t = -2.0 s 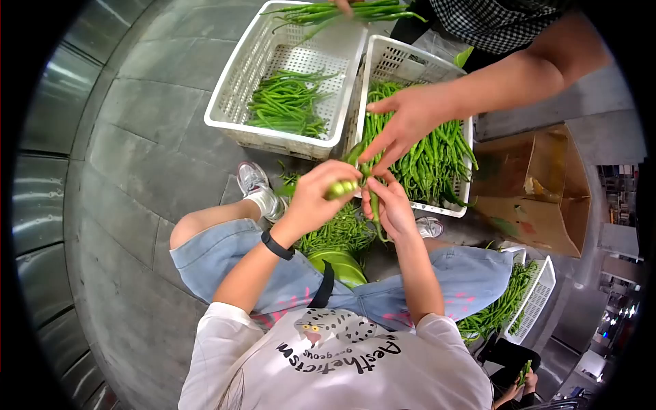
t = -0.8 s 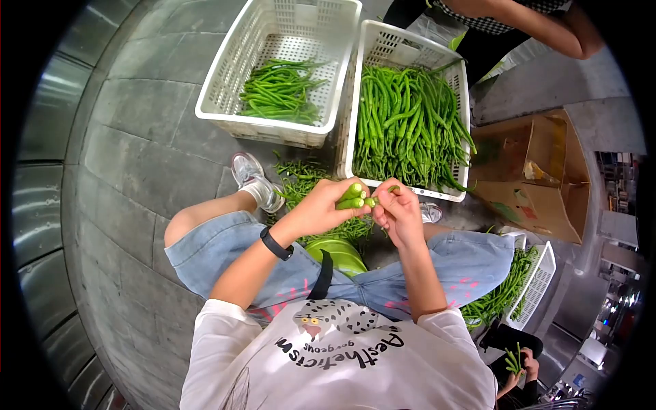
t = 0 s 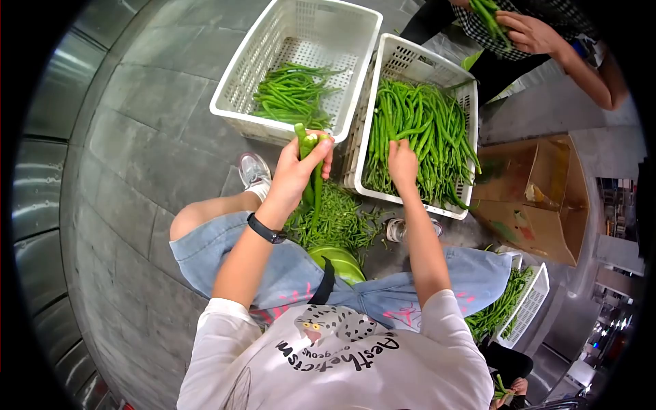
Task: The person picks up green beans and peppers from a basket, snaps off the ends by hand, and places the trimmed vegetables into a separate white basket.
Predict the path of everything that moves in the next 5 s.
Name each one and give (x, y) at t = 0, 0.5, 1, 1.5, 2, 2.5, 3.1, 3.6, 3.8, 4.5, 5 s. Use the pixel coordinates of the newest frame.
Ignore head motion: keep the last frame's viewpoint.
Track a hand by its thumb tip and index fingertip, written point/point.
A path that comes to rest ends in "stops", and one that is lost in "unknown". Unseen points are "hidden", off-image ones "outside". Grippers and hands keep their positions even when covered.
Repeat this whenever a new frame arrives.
bunch of green peppers: (310, 164) (336, 191) (363, 211) (356, 201) (356, 200) (355, 203) (291, 159) (296, 155) (296, 155) (294, 181) (300, 144)
pair of green peppers: hidden (424, 176) (387, 209) (379, 207) (377, 206) (373, 209) hidden hidden hidden hidden hidden
left hand: (328, 142)/(332, 142) (365, 202)/(375, 193) (369, 218)/(380, 200) (371, 220)/(372, 203) (371, 216)/(369, 205) (370, 217)/(372, 205) (255, 113)/(267, 109) (258, 125)/(266, 124) (260, 125)/(265, 127) (251, 168)/(282, 124) (284, 145)/(242, 95)
right hand: (392, 143)/(399, 147) (439, 188)/(429, 195) (405, 199)/(384, 212) (390, 208)/(389, 212) (387, 207)/(386, 197) (385, 194)/(380, 198) (384, 222)/(385, 223) (373, 238)/(372, 212) (382, 218)/(381, 200) (295, 235)/(293, 202) (290, 186)/(288, 177)

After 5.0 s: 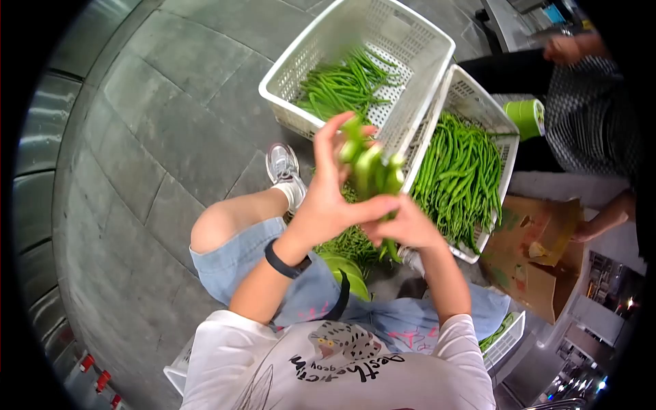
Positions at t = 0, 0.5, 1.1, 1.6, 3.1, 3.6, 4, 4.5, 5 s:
bunch of green peppers: (371, 174) (324, 87) hidden hidden hidden hidden hidden hidden hidden
bunch of green peppers: hidden hidden hidden hidden (532, 204) (511, 198) (506, 218) (428, 244) (424, 246)
left hand: (393, 202)/(348, 115) (387, 225)/(400, 197) (376, 241)/(388, 217) (382, 246)/(395, 223) (385, 242)/(393, 225) (385, 246)/(391, 230) (431, 246)/(464, 241) (429, 257)/(433, 236) (432, 259)/(435, 242)
right hand: (365, 229)/(362, 215) (346, 101)/(362, 71) (474, 189)/(473, 185) (437, 160)/(452, 157) (535, 210)/(525, 201) (513, 209)/(505, 203) (500, 232)/(490, 225) (464, 253)/(461, 234) (449, 249)/(446, 252)

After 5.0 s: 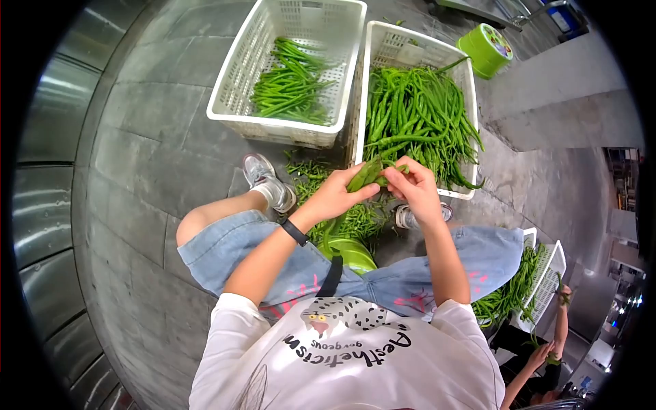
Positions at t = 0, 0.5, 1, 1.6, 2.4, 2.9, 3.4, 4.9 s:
bunch of green peppers: (362, 178) (354, 186) (358, 187) (357, 188) (363, 194) (363, 198) (367, 201) (281, 154)
left hand: (378, 189)/(380, 173) (371, 191)/(379, 190) (375, 192)/(382, 183) (374, 198)/(380, 176) (369, 184)/(379, 179) (371, 189)/(383, 185) (376, 195)/(388, 190) (247, 131)/(257, 138)
right hand: (388, 170)/(389, 176) (395, 165)/(389, 178) (381, 169)/(379, 166) (375, 178)/(374, 172) (392, 165)/(385, 172) (407, 141)/(391, 146) (380, 161)/(374, 174) (344, 193)/(340, 172)

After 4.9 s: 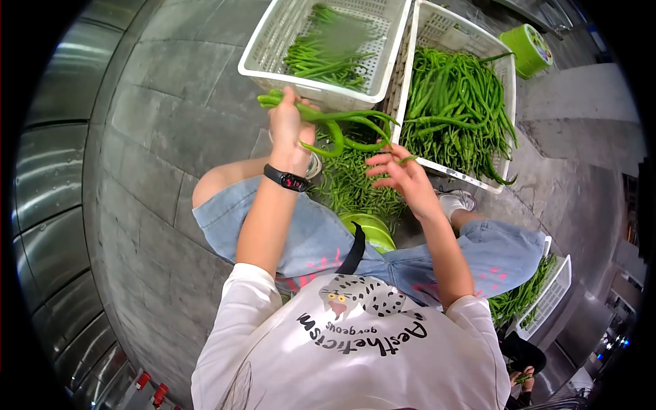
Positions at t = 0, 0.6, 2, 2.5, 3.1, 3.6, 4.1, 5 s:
bunch of green peppers: hidden hidden hidden (533, 98) (451, 170) (455, 183) stops
left hand: (285, 87)/(296, 96) (291, 87)/(300, 96) (323, 31)/(315, 32) (431, 104)/(432, 80) (426, 181)/(431, 169) (430, 181)/(433, 174) (433, 187)/(431, 186) (434, 186)/(436, 176)
right hand: (387, 166)/(383, 143) (402, 139)/(400, 137) (445, 122)/(438, 111) (535, 87)/(533, 79) (454, 162)/(447, 157) (449, 173)/(445, 180) (450, 183)/(443, 186) (446, 175)/(442, 189)

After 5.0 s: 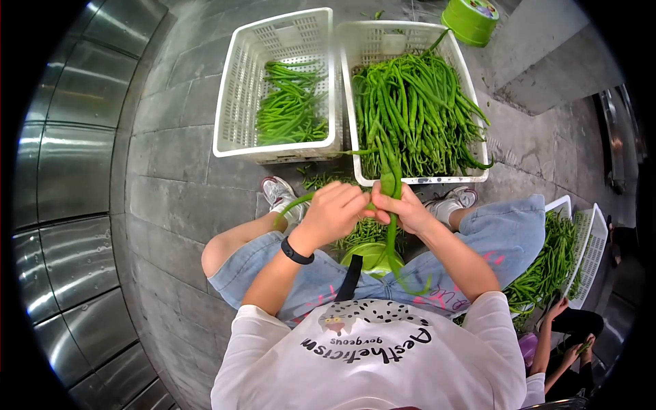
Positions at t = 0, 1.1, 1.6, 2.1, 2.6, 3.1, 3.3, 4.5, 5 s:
bunch of green peppers: (391, 203) (388, 198) (391, 198) (390, 194) (381, 198) (350, 189) (333, 194) (314, 173) (306, 174)
left hand: (371, 211)/(367, 202) (362, 195)/(359, 206) (366, 201)/(367, 188) (370, 203)/(370, 195) (332, 171)/(339, 164) (285, 147)/(311, 134) (306, 165)/(328, 160) (331, 179)/(336, 170) (323, 175)/(328, 171)
right hand: (374, 198)/(379, 211) (376, 204)/(373, 190) (378, 203)/(379, 192) (378, 204)/(382, 197) (365, 211)/(369, 204) (331, 177)/(320, 189) (315, 173)/(303, 189) (325, 153)/(343, 173) (345, 141)/(336, 151)

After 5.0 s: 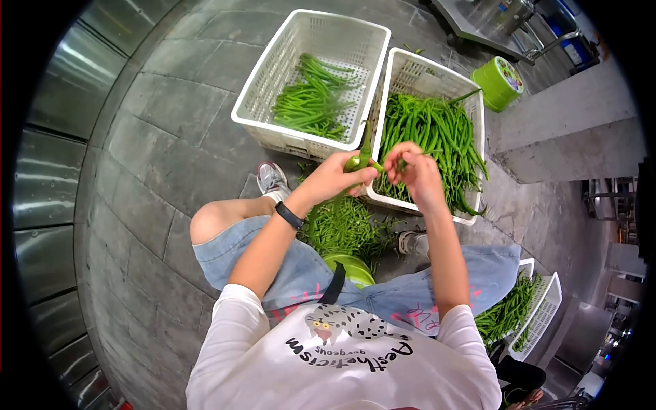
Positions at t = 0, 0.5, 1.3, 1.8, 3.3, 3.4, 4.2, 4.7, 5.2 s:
bunch of green peppers: (358, 167) (368, 177) (294, 150) (300, 164) (292, 96) (295, 92) hidden hidden hidden
bunch of green peppers: hidden hidden hidden hidden hidden hidden hidden (445, 126) (431, 224)
left hand: (377, 173)/(377, 172) (384, 184)/(387, 168) (269, 107)/(267, 112) (315, 131)/(301, 128) (268, 73)/(268, 81) (268, 70)/(269, 77) (278, 90)/(271, 98) (410, 124)/(431, 114) (423, 219)/(441, 210)
right hand: (405, 152)/(394, 157) (385, 159)/(383, 166) (389, 204)/(385, 209) (339, 219)/(340, 223) (367, 235)/(367, 219) (383, 219)/(381, 209) (408, 131)/(424, 128) (450, 125)/(444, 130) (438, 196)/(429, 199)

